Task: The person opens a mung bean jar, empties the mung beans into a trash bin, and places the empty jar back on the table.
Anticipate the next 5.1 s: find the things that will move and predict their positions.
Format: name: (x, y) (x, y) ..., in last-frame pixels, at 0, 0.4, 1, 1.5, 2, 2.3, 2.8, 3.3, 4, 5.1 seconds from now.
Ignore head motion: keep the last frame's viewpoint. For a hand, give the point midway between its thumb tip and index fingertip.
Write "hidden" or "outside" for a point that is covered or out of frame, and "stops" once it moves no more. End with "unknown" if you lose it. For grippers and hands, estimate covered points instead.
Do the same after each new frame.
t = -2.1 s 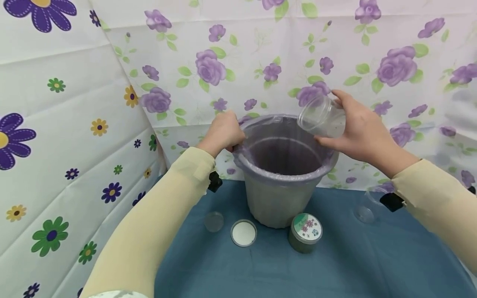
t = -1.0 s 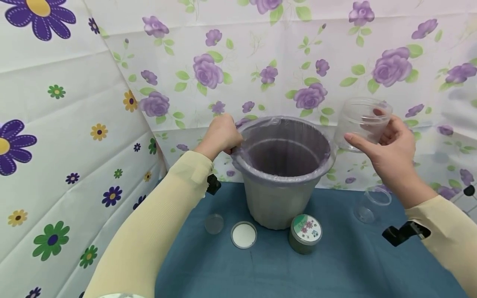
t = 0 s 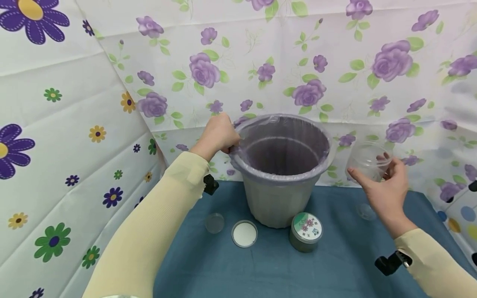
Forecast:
empty clear plastic jar: (370, 162) (357, 181) (348, 197) (345, 203) stops
left hand: (230, 142) (229, 142) (230, 142) (229, 143) (231, 145) (235, 145) (223, 135) (217, 171) (248, 222) (256, 242)
right hand: (360, 162) (351, 177) (343, 192) (339, 200) (337, 204) (345, 207) (351, 200) (344, 205) (334, 210) (302, 225)

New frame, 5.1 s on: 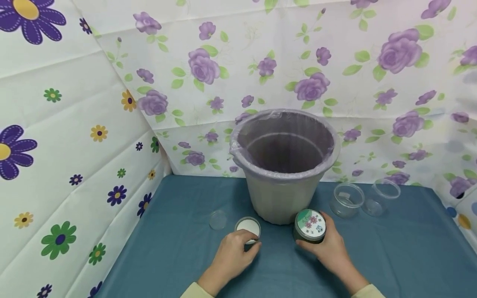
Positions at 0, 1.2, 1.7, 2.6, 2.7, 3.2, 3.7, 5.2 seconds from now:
clear mung bean jar: (309, 232) (304, 243) (297, 253) (301, 257) (301, 257) (300, 255) stops
jar lid with floral label: (311, 223) (297, 236) (287, 249) (288, 251) (288, 251) (286, 250) (285, 242) (285, 245)
left hand: (258, 240) (280, 231) (291, 243) (291, 249) (291, 249) (290, 248) (290, 241) (290, 239)
right hand: (305, 222) (291, 235) (285, 248) (287, 251) (286, 251) (285, 248) (284, 245) (286, 245)

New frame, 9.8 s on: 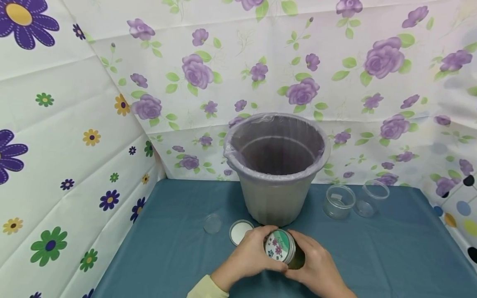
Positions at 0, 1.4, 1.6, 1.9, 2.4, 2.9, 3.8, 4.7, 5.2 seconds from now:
clear mung bean jar: (291, 252) (290, 255) (290, 254) (291, 250) (292, 247) (296, 243) (301, 240) (318, 224) (338, 203)
jar lid with floral label: (279, 247) (279, 251) (278, 249) (273, 243) (250, 231) (213, 210) (194, 213) stops
left hand: (281, 243) (281, 247) (280, 244) (277, 238) (253, 226) (216, 205) (192, 208) (192, 221) (191, 191)
right hand: (279, 247) (279, 248) (279, 247) (280, 245) (285, 242) (289, 238) (293, 234) (311, 217) (331, 198)

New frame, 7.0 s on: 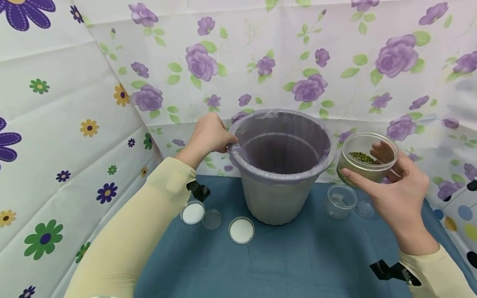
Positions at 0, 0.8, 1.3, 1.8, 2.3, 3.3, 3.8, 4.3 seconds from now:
clear mung bean jar: (365, 161) (350, 127) (348, 117) (337, 115) (332, 117) (327, 118) (326, 119) (323, 120)
right hand: (355, 160) (338, 129) (341, 123) (334, 117) (329, 117) (323, 118) stops

